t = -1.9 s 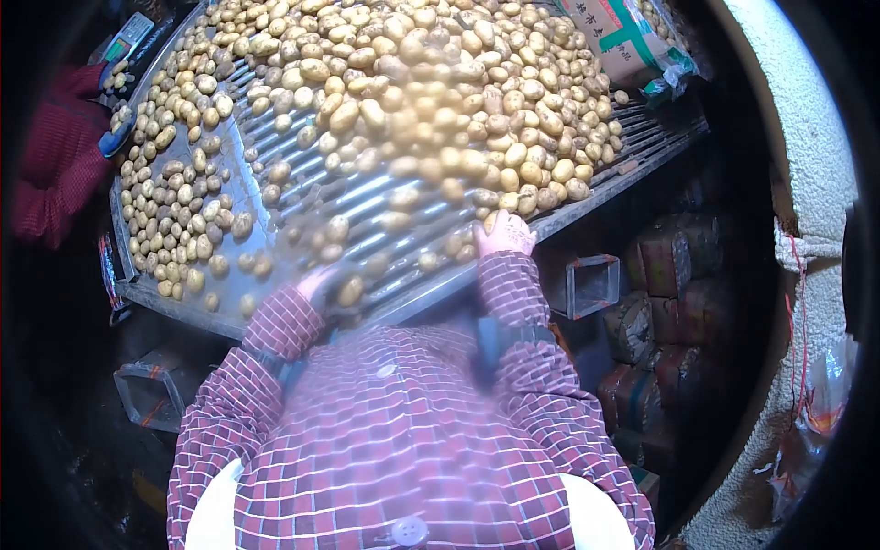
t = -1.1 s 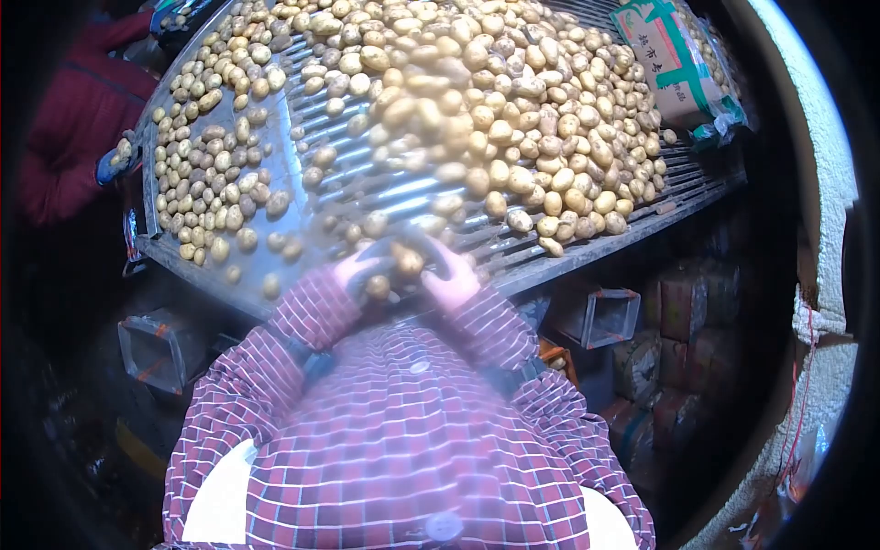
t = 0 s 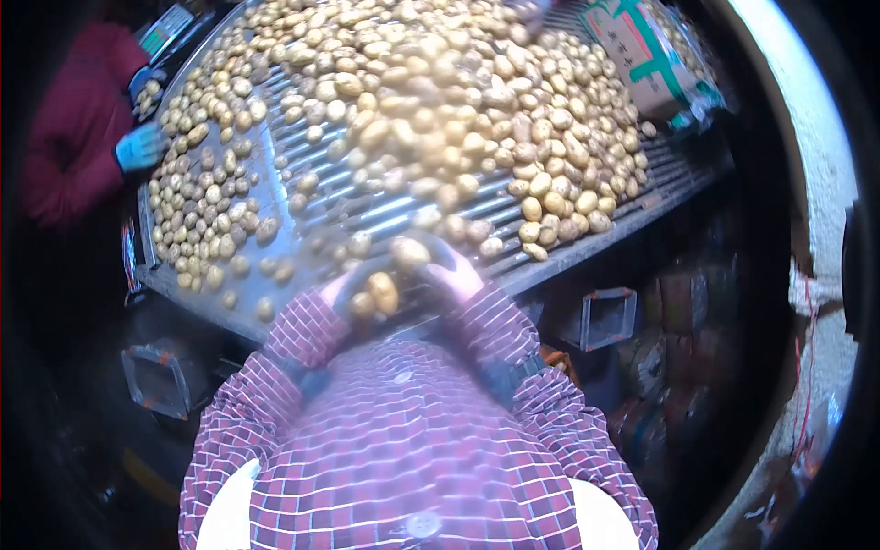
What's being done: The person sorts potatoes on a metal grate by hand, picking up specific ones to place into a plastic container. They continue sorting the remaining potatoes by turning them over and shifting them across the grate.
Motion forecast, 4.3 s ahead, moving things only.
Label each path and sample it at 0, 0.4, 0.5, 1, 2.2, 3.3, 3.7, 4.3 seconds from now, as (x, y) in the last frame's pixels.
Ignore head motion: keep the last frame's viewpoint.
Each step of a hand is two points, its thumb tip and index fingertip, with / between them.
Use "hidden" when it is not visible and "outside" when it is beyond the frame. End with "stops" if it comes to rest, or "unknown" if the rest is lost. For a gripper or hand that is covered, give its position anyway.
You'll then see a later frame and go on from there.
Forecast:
handful of yellow potatoes: (375, 296) (376, 296) (382, 299) (375, 295) (329, 278) (243, 318) hidden hidden
round pale potato: (410, 253) (612, 345) (606, 381) hidden hidden hidden hidden hidden
left hand: (391, 309)/(402, 260) (384, 276)/(400, 271) (386, 277)/(405, 276) (373, 281)/(387, 271) (328, 258)/(337, 243) (251, 309)/(253, 287) (222, 398)/(218, 398) (318, 249)/(321, 236)
right hand: (415, 259)/(410, 228) (632, 346)/(615, 330) (622, 381)/(611, 368) (589, 301)/(587, 293) (435, 212)/(435, 192) (391, 234)/(383, 212) (531, 236)/(531, 226) (478, 255)/(468, 221)

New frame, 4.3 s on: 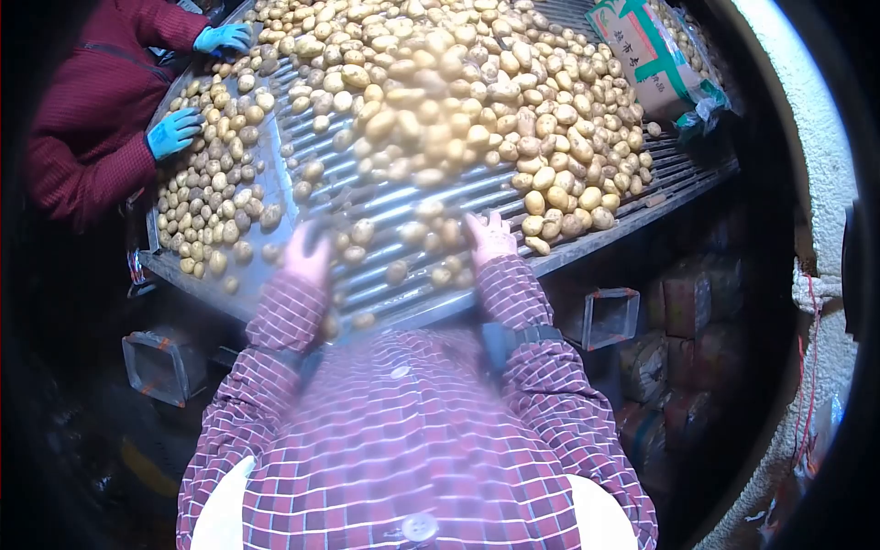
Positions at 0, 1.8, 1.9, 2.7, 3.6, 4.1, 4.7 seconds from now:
oval tan potato: hidden (224, 372) (211, 403) hidden hidden hidden hidden
left hand: (321, 235)/(324, 222) (192, 404)/(206, 388) (213, 401)/(217, 389) (289, 218)/(277, 198) (292, 237)/(286, 218) (400, 176)/(398, 158) (311, 199)/(320, 180)
right hand: (480, 247)/(471, 213) (230, 351)/(229, 334) (243, 341)/(241, 326) (473, 249)/(471, 238) (423, 196)/(427, 169) (407, 202)/(411, 173) (316, 225)/(323, 176)

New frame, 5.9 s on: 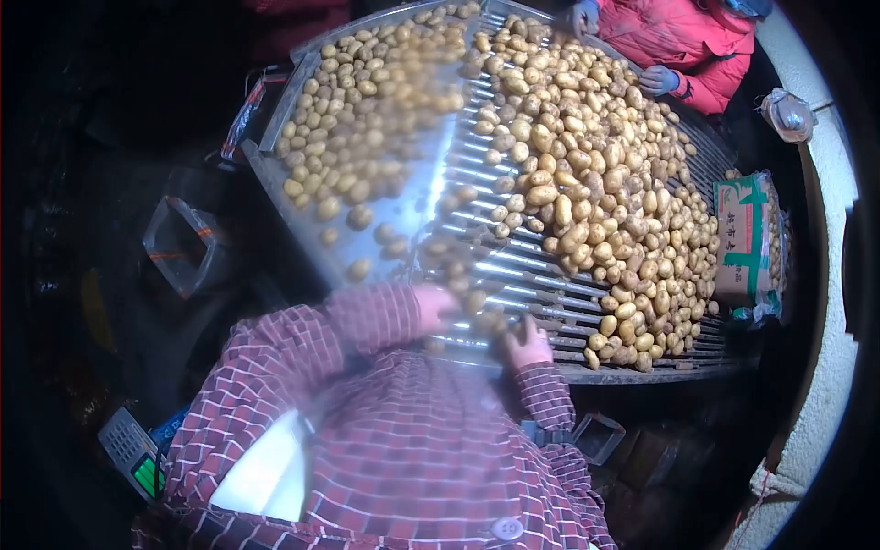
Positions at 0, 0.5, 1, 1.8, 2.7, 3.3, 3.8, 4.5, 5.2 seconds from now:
left hand: (450, 319)/(460, 301) (398, 193)/(406, 172) (201, 211)/(180, 203) (351, 290)/(349, 261) (247, 317)/(239, 300) (439, 294)/(453, 276) (482, 174)/(490, 152) (568, 185)/(563, 167) (490, 318)/(511, 293)
right hand: (508, 334)/(527, 315) (477, 317)/(478, 303) (499, 337)/(500, 327) (485, 301)/(489, 287) (511, 326)/(515, 314) (512, 329)/(514, 319) (592, 212)/(602, 195) (571, 159)/(578, 149) (528, 303)/(548, 268)

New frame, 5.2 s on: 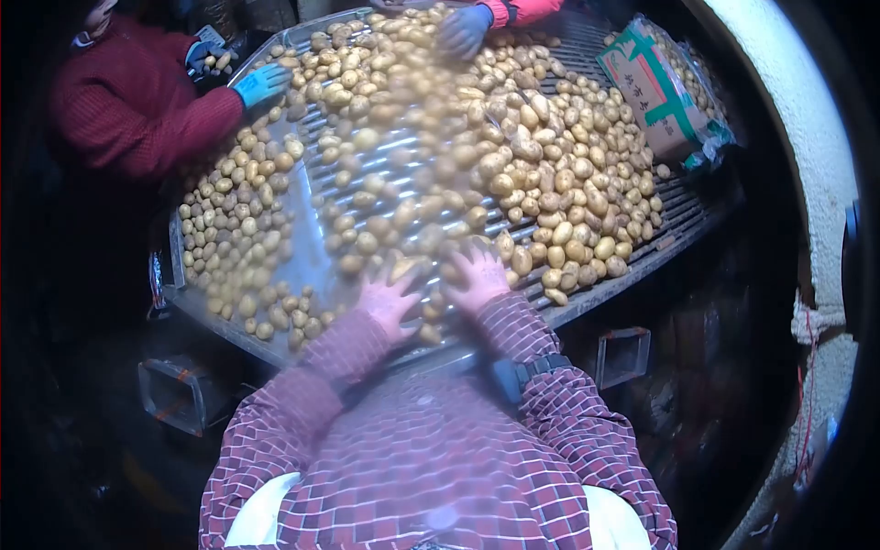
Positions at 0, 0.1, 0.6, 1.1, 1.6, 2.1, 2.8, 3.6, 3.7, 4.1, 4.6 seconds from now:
oblong yellow potato: hidden hidden (350, 312) (350, 312) (350, 312) (350, 312) (350, 312) (328, 295) (328, 300) (338, 322) (247, 432)
oval golden potato: hidden hidden (375, 297) (375, 297) (375, 297) (375, 297) (375, 297) (379, 296) (378, 298) (353, 317) (256, 423)
left hand: (417, 323)/(424, 290) (402, 340)/(410, 312) (318, 347)/(310, 323) (313, 341)/(295, 317) (311, 341)/(290, 318) (300, 335)/(285, 320) (199, 376)/(199, 365) (349, 299)/(346, 273) (354, 305)/(346, 275) (323, 320)/(335, 301) (236, 424)/(242, 414)
right hand: (447, 288)/(448, 246) (453, 306)/(450, 265) (482, 312)/(489, 298) (437, 222)/(422, 203) (413, 213)/(412, 194) (341, 277)/(334, 292) (399, 322)/(398, 307) (370, 292)/(356, 284) (368, 297)/(351, 286) (352, 313)/(344, 312) (409, 286)/(406, 269)

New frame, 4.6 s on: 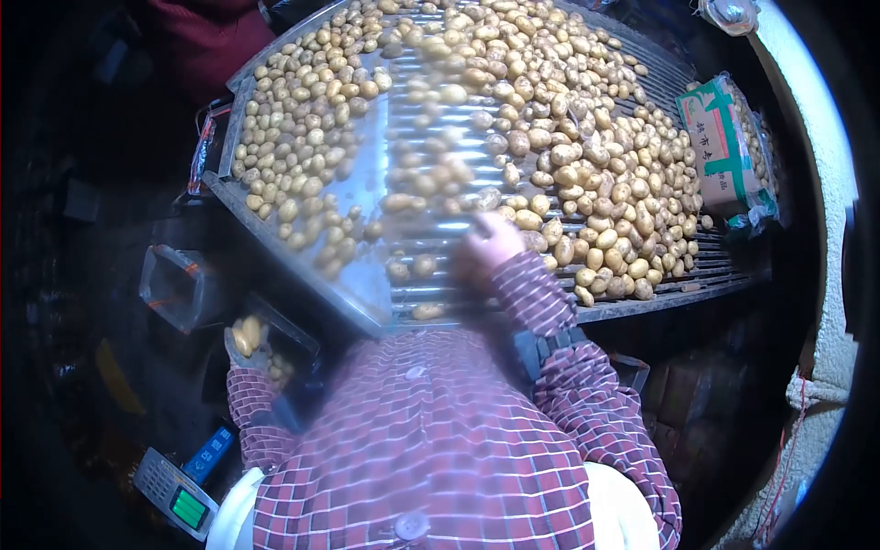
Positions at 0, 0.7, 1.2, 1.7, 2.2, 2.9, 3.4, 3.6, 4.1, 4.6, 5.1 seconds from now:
handful of yellow potatoes: hidden (404, 256) (390, 250) (398, 248) (386, 253) (323, 274) (221, 396) (240, 430) hidden hidden hidden
round brownish potato: hidden hidden hidden hidden hidden (498, 173) (418, 226) (341, 274) hidden hidden hidden
left hand: (233, 325)/(242, 319) (426, 244)/(430, 221) (389, 245)/(400, 237) (402, 231)/(412, 223) (390, 233)/(400, 222) (291, 249)/(322, 231) (203, 407)/(207, 384) (224, 443)/(227, 423) (243, 376)/(241, 368) (430, 226)/(440, 208) (457, 241)/(465, 229)
right hand: (463, 233)/(463, 218) (460, 184)/(466, 163) (437, 176)/(436, 158) (411, 176)/(405, 165) (481, 112)/(479, 102) (491, 136)/(470, 133) (401, 183)/(384, 193) (309, 242)/(307, 246) (385, 243)/(381, 238) (559, 284)/(555, 277) (542, 258)/(552, 241)

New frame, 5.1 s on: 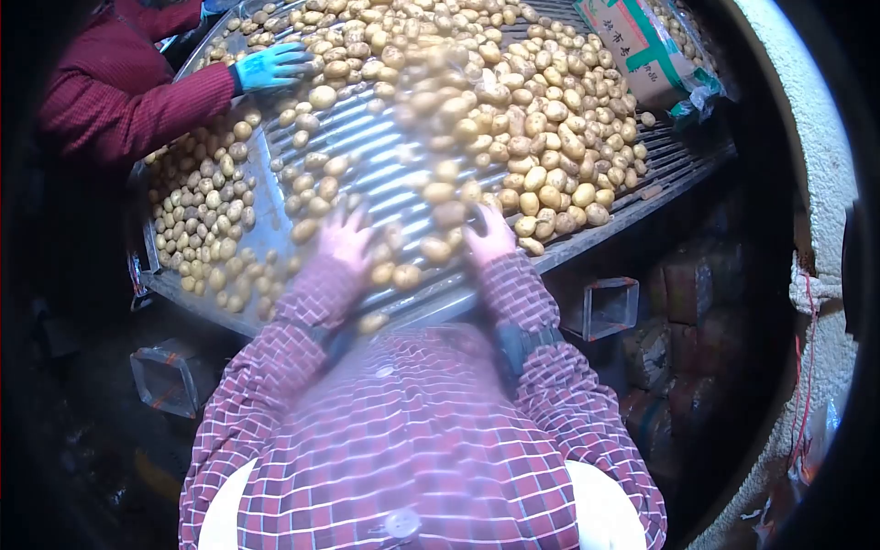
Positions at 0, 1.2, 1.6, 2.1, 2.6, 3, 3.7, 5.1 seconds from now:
handful of golden potatoes: hidden (351, 321) (325, 321) (293, 320) (263, 318) (241, 382) (231, 412) (220, 432)
large tan potato: hidden hidden (422, 198) (455, 234) (384, 266) (257, 327) (230, 382) hidden
left hand: (371, 246)/(375, 231) (362, 303)/(365, 293) (361, 232)/(347, 214) (342, 244)/(338, 212) (236, 298)/(256, 277) (204, 367)/(229, 331) (208, 425)/(210, 402) (200, 432)/(210, 417)
right hand: (464, 228)/(471, 206) (430, 205)/(425, 182) (426, 194)/(409, 185) (456, 209)/(438, 211) (389, 270)/(384, 255) (253, 321)/(254, 319) (222, 368)/(216, 374) (235, 409)/(234, 406)

